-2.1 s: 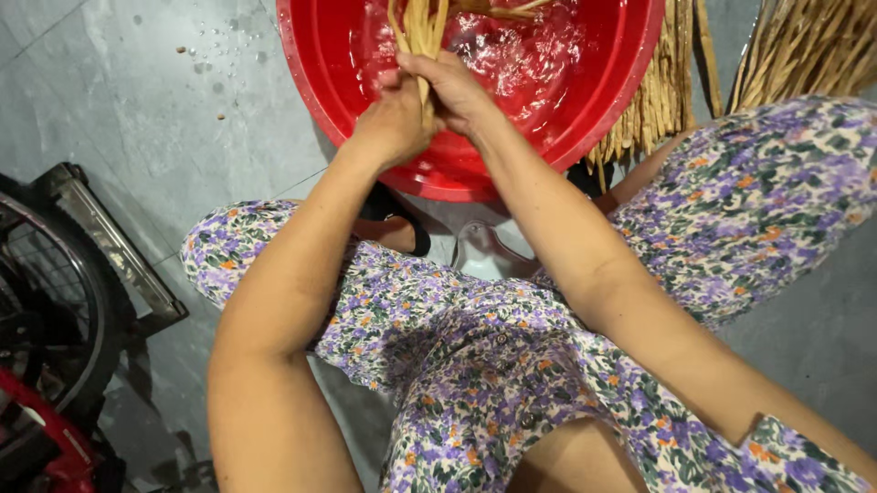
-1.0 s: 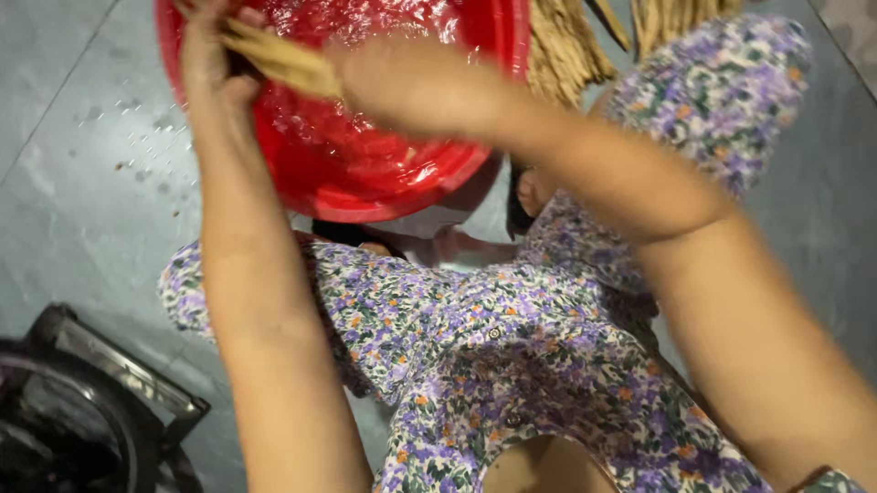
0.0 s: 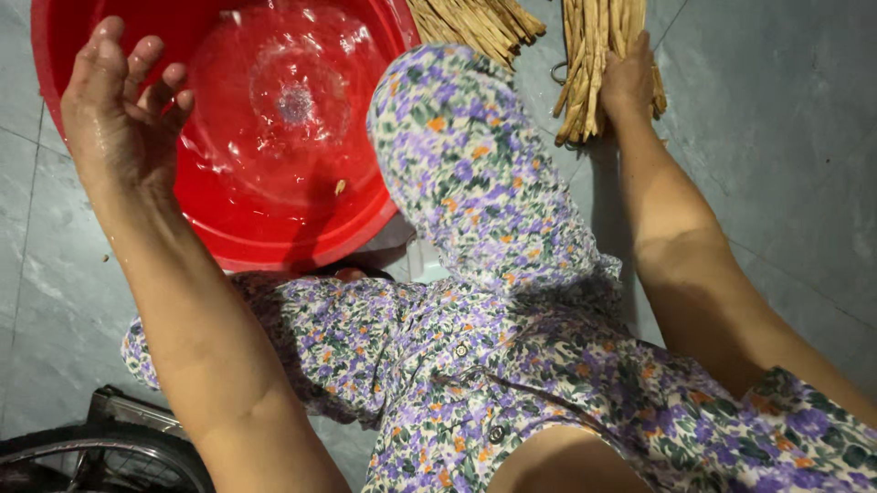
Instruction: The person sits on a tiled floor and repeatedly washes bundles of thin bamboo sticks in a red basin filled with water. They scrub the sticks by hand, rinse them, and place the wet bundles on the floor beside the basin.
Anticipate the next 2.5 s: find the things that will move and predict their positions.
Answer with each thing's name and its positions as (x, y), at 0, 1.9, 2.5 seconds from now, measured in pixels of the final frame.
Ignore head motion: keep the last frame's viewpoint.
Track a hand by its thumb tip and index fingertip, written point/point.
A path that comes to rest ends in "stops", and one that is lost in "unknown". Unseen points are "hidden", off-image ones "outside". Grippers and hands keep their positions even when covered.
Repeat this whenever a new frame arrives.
large tied bundle of sticks: (600, 55) outside outside
left hand: (101, 37)/(108, 19) (429, 42)/(426, 24) (597, 42)/(546, 35)
right hand: (608, 50)/(650, 23) (594, 38)/(625, 27) (597, 59)/(642, 1)

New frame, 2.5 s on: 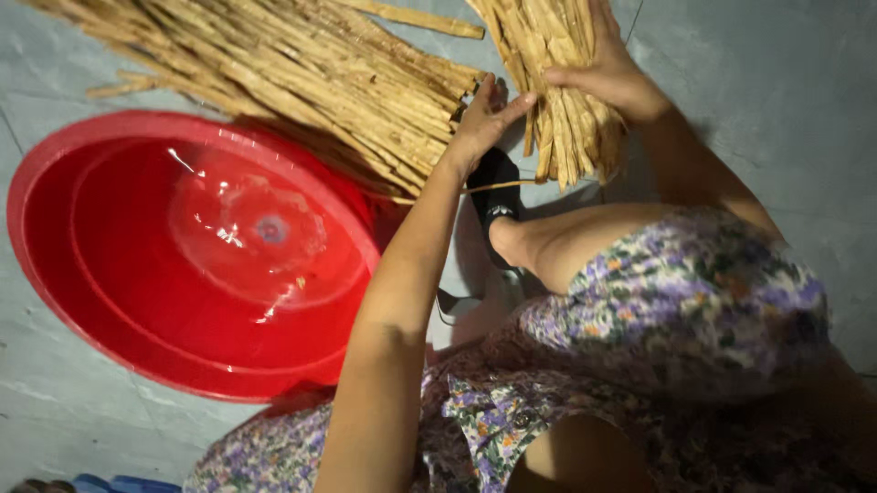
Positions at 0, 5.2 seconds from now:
left hand: (539, 89)/(491, 66) (620, 55)/outside

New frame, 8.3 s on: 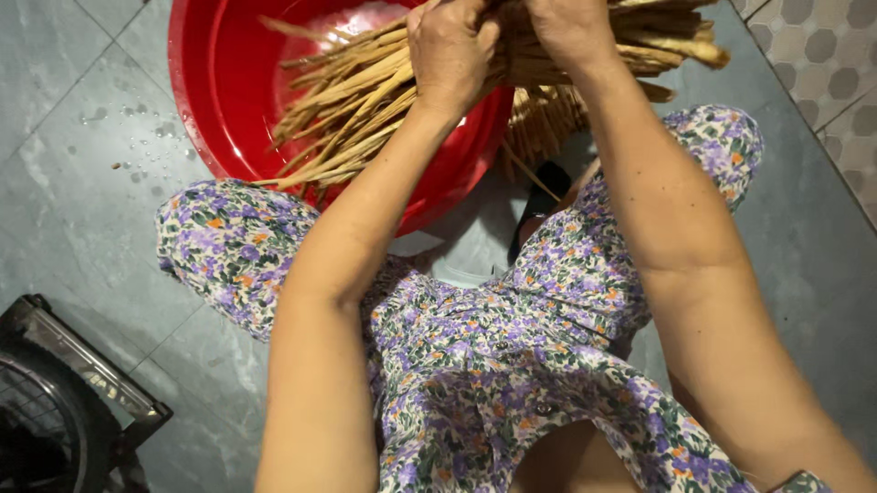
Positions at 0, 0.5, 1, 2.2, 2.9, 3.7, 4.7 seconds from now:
left hand: (500, 18)/(495, 1) (518, 46)/(504, 22) (497, 48)/(494, 18) (494, 54)/(495, 37) (504, 49)/(510, 39) (505, 61)/(503, 42) (497, 65)/(482, 40)

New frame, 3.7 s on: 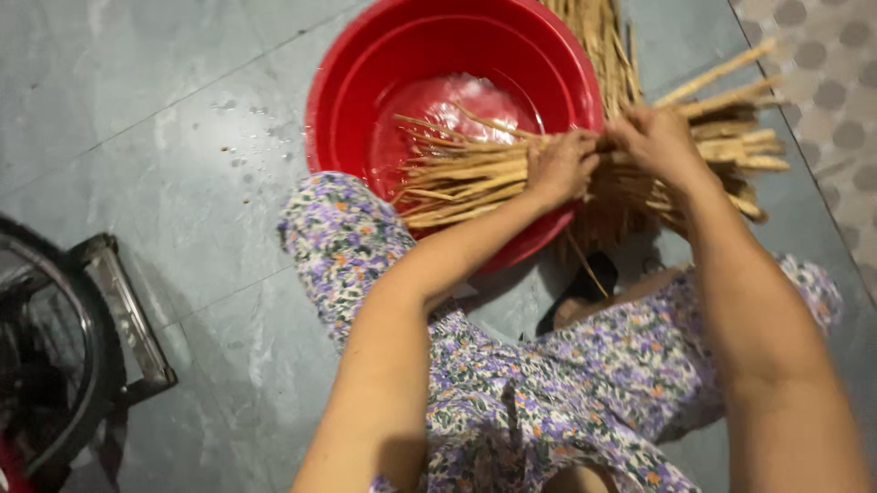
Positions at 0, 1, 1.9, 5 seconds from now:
large tied bundle of sticks: (596, 162) (579, 169) (554, 174) hidden
left hand: (596, 161)/(599, 145) (592, 163)/(584, 139) (560, 168)/(565, 154) (572, 111)/(561, 81)
right hand: (611, 128)/(620, 136) (604, 135)/(615, 131) (580, 168)/(588, 166) (855, 347)/outside

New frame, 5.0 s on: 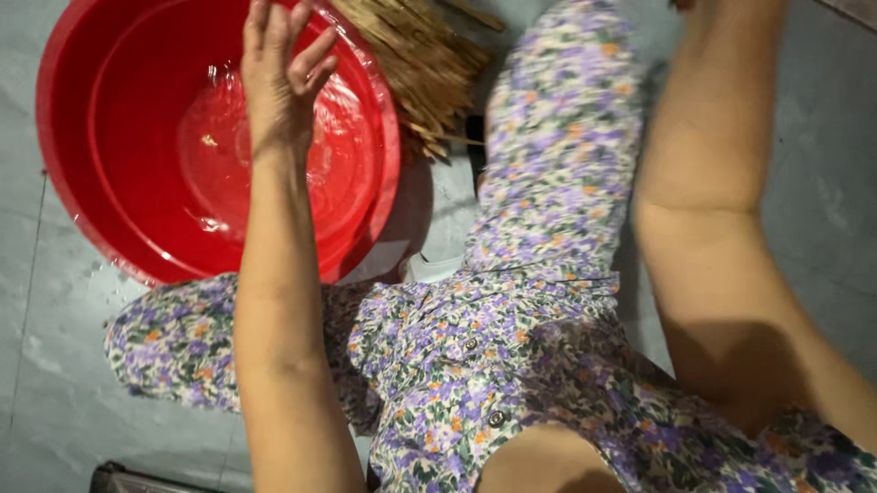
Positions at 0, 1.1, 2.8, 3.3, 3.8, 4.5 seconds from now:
small bunch of pale sticks: hidden hidden hidden (345, 98) (326, 134) (306, 112)
left hand: (279, 14)/outside (112, 114)/(105, 103) unknown
right hand: (727, 1)/outside outside outside (301, 79)/(311, 72) (304, 128)/(322, 93) (315, 147)/(310, 137)

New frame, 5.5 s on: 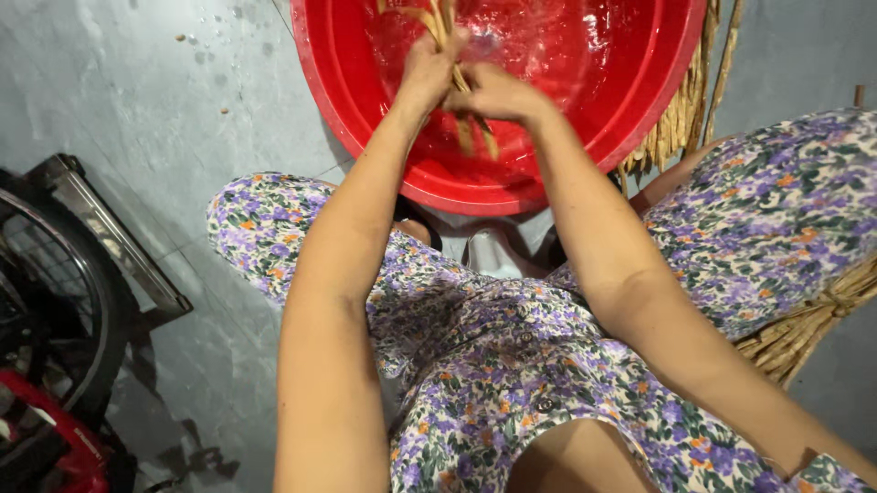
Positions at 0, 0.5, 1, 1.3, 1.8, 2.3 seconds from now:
small bunch of pale sticks: (452, 68) (521, 58) outside outside outside outside
left hand: (467, 12)/(464, 32) (527, 83)/(509, 76) (476, 55)/(479, 32) (523, 68)/(512, 50) (446, 51)/(457, 52) (528, 57)/(521, 61)
right hand: (434, 84)/(436, 83) outside outside outside outside outside

